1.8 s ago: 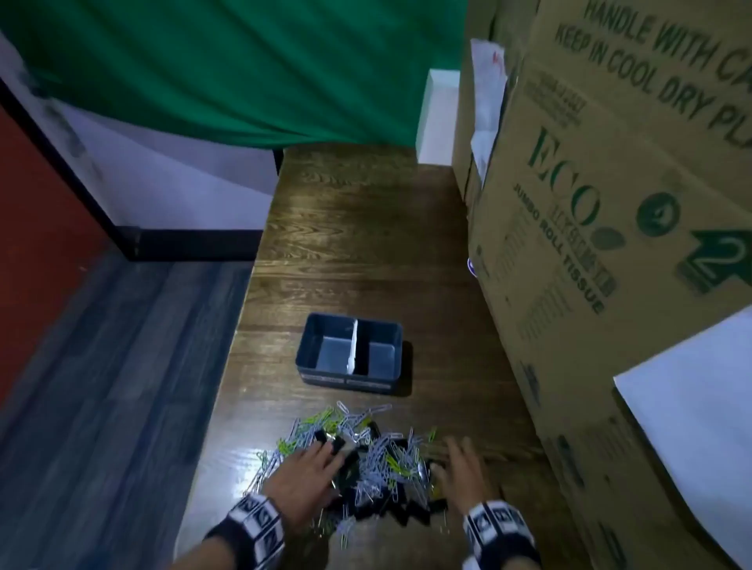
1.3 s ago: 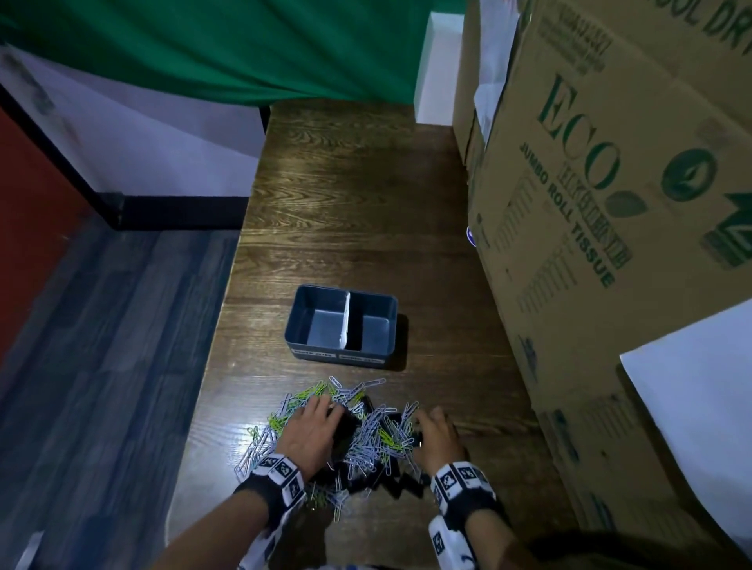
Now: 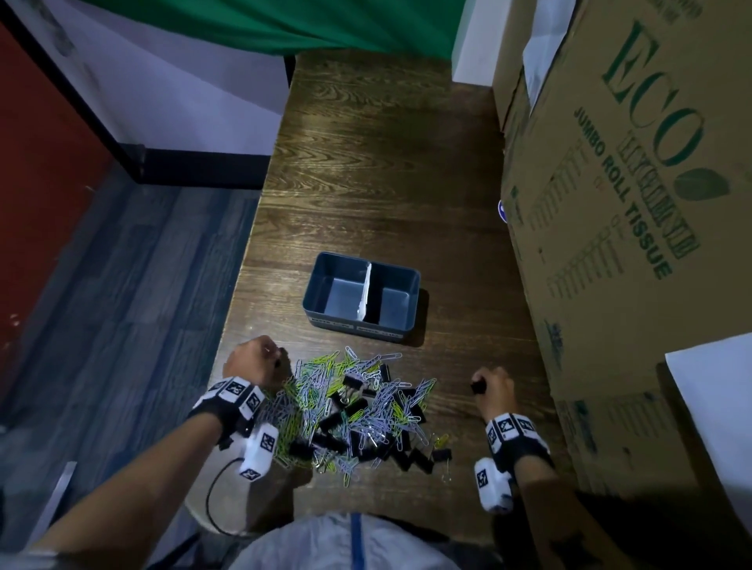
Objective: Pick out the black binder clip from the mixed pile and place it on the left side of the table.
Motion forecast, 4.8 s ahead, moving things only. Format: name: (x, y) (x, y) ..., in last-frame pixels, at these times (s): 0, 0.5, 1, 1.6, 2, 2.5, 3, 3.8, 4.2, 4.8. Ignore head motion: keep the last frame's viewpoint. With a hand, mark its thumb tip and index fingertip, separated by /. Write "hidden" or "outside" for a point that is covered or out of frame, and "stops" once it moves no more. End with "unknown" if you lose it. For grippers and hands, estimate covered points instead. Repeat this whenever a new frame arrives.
black binder clip: (277, 362) (263, 373) stops
black binder clip: hidden hidden hidden (365, 387) (274, 379) (269, 392) (267, 403) stops
black binder clip: hidden hidden hidden hidden hidden hidden hidden (367, 393) (364, 399) (299, 391)
small black binder clip: hidden hidden hidden (403, 412) (418, 391) (461, 387) (461, 375) (479, 377) stops
small black binder clip: hidden hidden hidden hidden hidden hidden hidden (387, 366) (386, 369) (407, 371)
left hand: (278, 355)/(276, 356) (296, 408)/(269, 391) (340, 396)/(340, 376) (357, 397)/(360, 372) (285, 383)/(281, 379) (266, 405)/(265, 391) (355, 419)/(363, 391) (365, 412)/(365, 387) (369, 412)/(360, 393) (294, 407)/(294, 399)
right hand: (483, 400)/(472, 388) (418, 414)/(424, 382) (407, 421)/(418, 402) (395, 423)/(400, 413) (408, 400)/(413, 390) (457, 400)/(453, 387) (456, 384)/(453, 372) (409, 418)/(407, 413) (387, 382)/(381, 355) (404, 379)/(400, 367)

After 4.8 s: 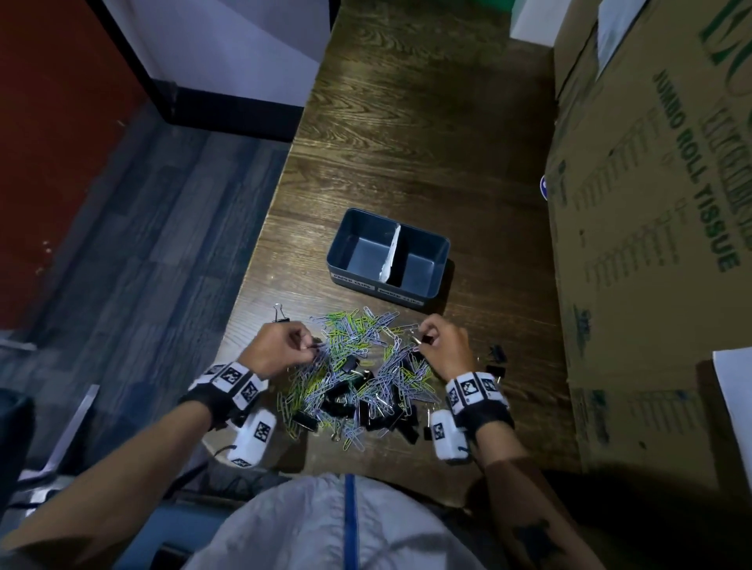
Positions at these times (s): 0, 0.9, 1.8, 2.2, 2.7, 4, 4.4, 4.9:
black binder clip: (315, 344) (337, 364) (276, 342) (276, 342) (276, 342) (276, 342) hidden hidden
black binder clip: (305, 420) (305, 420) (310, 428) (287, 393) (259, 352) (264, 364) stops
black binder clip: hidden hidden hidden hidden hidden (362, 375) (297, 332) (285, 333)
small black binder clip: (424, 338) (470, 367) stops
black binder clip: hidden hidden (354, 360) (358, 363) (363, 358) (485, 366) (486, 396) (486, 396)
left hand: (309, 359)/(309, 351) (332, 374)/(331, 363) (319, 447)/(326, 413) (318, 417)/(334, 399) (263, 355)/(261, 353) (350, 384)/(360, 364) (308, 335)/(300, 331) (284, 343)/(276, 323)
right hand: (420, 346)/(418, 334) (349, 364)/(352, 367) (361, 388)/(362, 370) (372, 376)/(368, 372) (365, 384)/(366, 374) (482, 373)/(491, 357) (438, 438)/(446, 411) (432, 436)/(443, 406)

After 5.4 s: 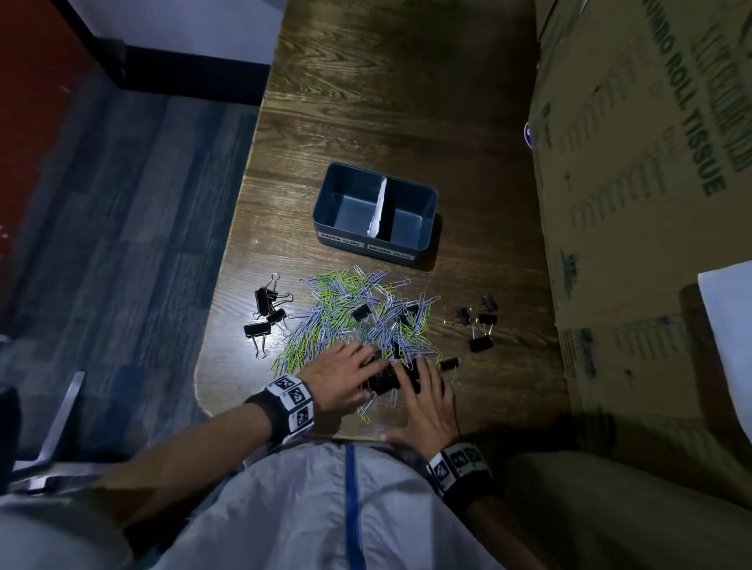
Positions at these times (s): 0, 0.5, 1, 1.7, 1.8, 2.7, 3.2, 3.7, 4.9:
black binder clip: hidden (367, 351) (343, 363) (242, 343) (247, 340) stops
black binder clip: hidden hidden hidden (329, 343) (329, 343) (334, 348) (266, 281) (286, 279) (286, 279)
black binder clip: hidden (417, 376) (418, 377) (476, 334) (471, 332) (452, 326) stops
small black binder clip: (449, 364) (449, 364) (449, 364) (449, 364) (449, 364) (429, 357) (466, 333) (472, 336) (472, 336)
left hand: (368, 396)/(383, 357) (358, 381)/(373, 356) (333, 361)/(350, 335) (255, 351)/(245, 342) (258, 350)/(249, 338) (333, 364)/(331, 339) (278, 294)/(265, 273) (289, 335)/(287, 314) (352, 373)/(357, 348)
right hand: (381, 434)/(400, 358) (406, 392)/(424, 363) (411, 392)/(412, 375) (473, 340)/(476, 334) (471, 345)/(474, 336) (419, 367)/(423, 355) (460, 346)/(457, 331) (439, 362)/(443, 353) (395, 386)/(399, 364)

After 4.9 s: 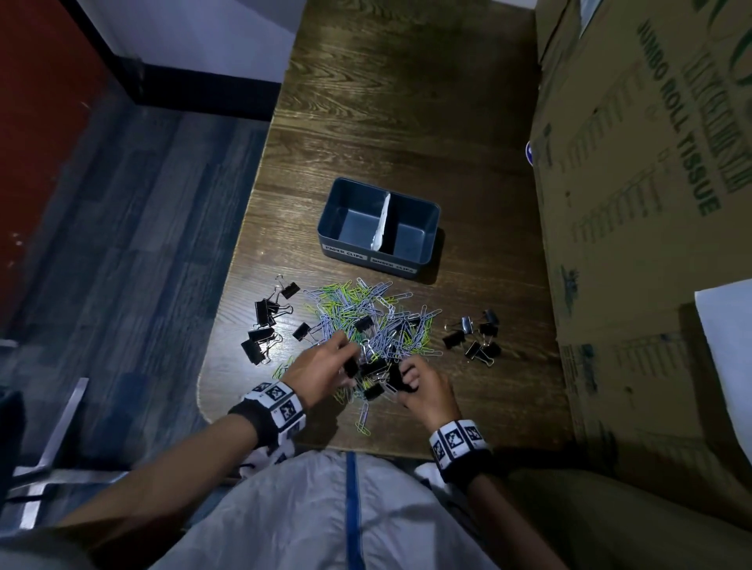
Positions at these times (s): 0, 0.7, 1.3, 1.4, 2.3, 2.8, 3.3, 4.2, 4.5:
black binder clip: (350, 367) (298, 319) (291, 302) stops
black binder clip: (363, 323) (363, 323) (363, 323) (363, 323) (369, 326) (331, 319) (269, 291) (265, 284) (265, 284)
black binder clip: (399, 378) (429, 367) (479, 341) (458, 344) (471, 339) hidden hidden hidden hidden
small black binder clip: hidden (413, 322) (413, 322) (413, 322) (408, 323) (415, 328) (413, 332) (483, 333) (489, 331)
left hand: (353, 384)/(358, 359) (291, 341)/(296, 313) (297, 351)/(303, 333) (318, 356)/(327, 333) (366, 337)/(373, 326) (342, 324)/(342, 318) (274, 294)/(274, 287) (316, 339)/(323, 317) (358, 390)/(387, 370)
right hand: (396, 398)/(400, 376) (427, 359)/(432, 350) (472, 348)/(470, 338) (451, 351)/(450, 340) (412, 344)/(403, 317) (408, 339)/(410, 326) (412, 346)/(405, 325) (475, 341)/(477, 331) (415, 360)/(410, 351)

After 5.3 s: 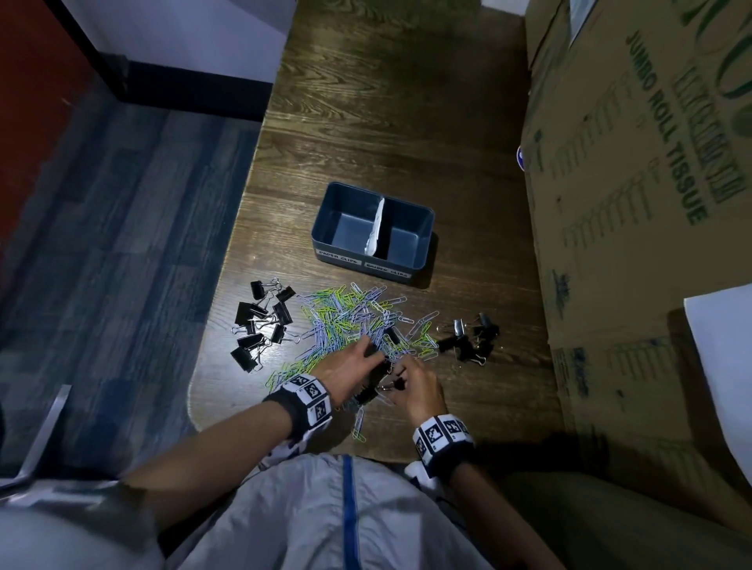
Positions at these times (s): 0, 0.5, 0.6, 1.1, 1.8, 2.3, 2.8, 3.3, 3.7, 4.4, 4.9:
black binder clip: (378, 370) (362, 366) (362, 366) (363, 352) (279, 322) (276, 325) (276, 325) hidden hidden hidden hidden
black binder clip: (367, 396) (367, 396) (367, 396) (367, 396) (367, 396) (375, 386) (380, 386) (277, 303) (274, 303) stops
small black binder clip: (398, 383) (440, 355) (457, 342) (458, 336) (461, 328) stops
small black binder clip: (391, 336) (391, 336) (391, 336) (391, 336) (393, 337) (392, 337) (408, 336) (459, 334) (462, 343) (468, 363) (468, 363)
small black binder clip: hidden hidden hidden hidden (383, 367) (383, 367) (383, 367) (383, 367) (383, 367) (383, 367) (401, 379)
left hand: (360, 385)/(380, 360) (359, 376)/(365, 356) (361, 380)/(366, 359) (359, 361)/(367, 347) (272, 330)/(276, 311) (358, 412)/(379, 396) (373, 393)/(382, 373) (281, 310)/(277, 299) (271, 319)/(264, 299) (336, 373)/(347, 344) (357, 379)/(364, 348)
right hand: (386, 395)/(393, 378) (432, 364)/(429, 354) (454, 351)/(450, 338) (439, 361)/(434, 338) (404, 348)/(385, 328) (394, 353)/(386, 329) (401, 342)/(401, 332) (454, 347)/(453, 338) (457, 356)/(459, 340) (398, 379)/(395, 358) (422, 387)/(407, 368)

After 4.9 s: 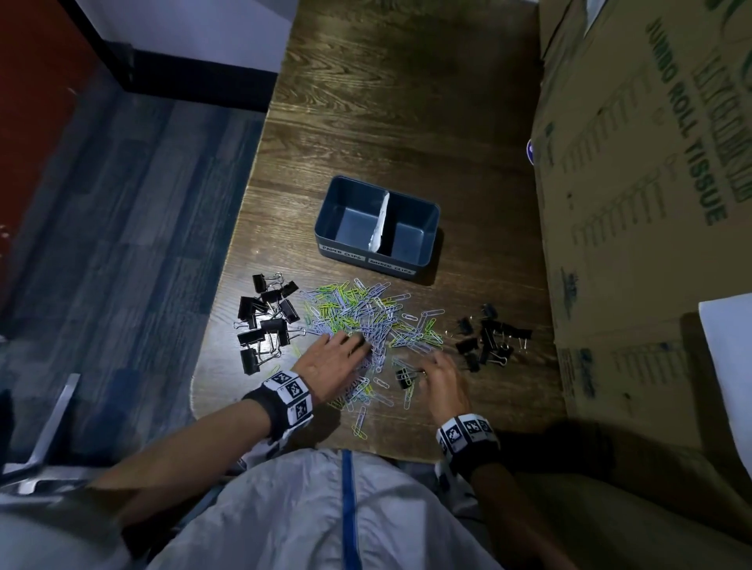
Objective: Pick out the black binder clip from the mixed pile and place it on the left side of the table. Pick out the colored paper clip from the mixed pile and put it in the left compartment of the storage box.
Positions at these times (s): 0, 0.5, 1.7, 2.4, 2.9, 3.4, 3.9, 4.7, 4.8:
small black binder clip: (403, 377) (385, 367) (421, 342) (490, 336) (490, 339) hidden hidden hidden hidden
pile of colored paper clips: (361, 329) (360, 325) (350, 342) (363, 340) (368, 333) (366, 333) (369, 340) (366, 351) (366, 352)
left hand: (359, 376)/(367, 345) (378, 377)/(383, 352) (307, 407)/(310, 366) (337, 371)/(336, 337) (354, 371)/(363, 335) (360, 357)/(351, 324) (374, 329)/(356, 300) (357, 326)/(339, 297) (357, 324)/(332, 300)
right hand: (424, 385)/(409, 365) (390, 380)/(393, 377) (409, 347)/(415, 333) (485, 342)/(490, 330) (393, 362)/(389, 334) (380, 348)/(394, 321) (375, 335)/(386, 311) (365, 313)/(367, 294) (364, 322)/(365, 303)

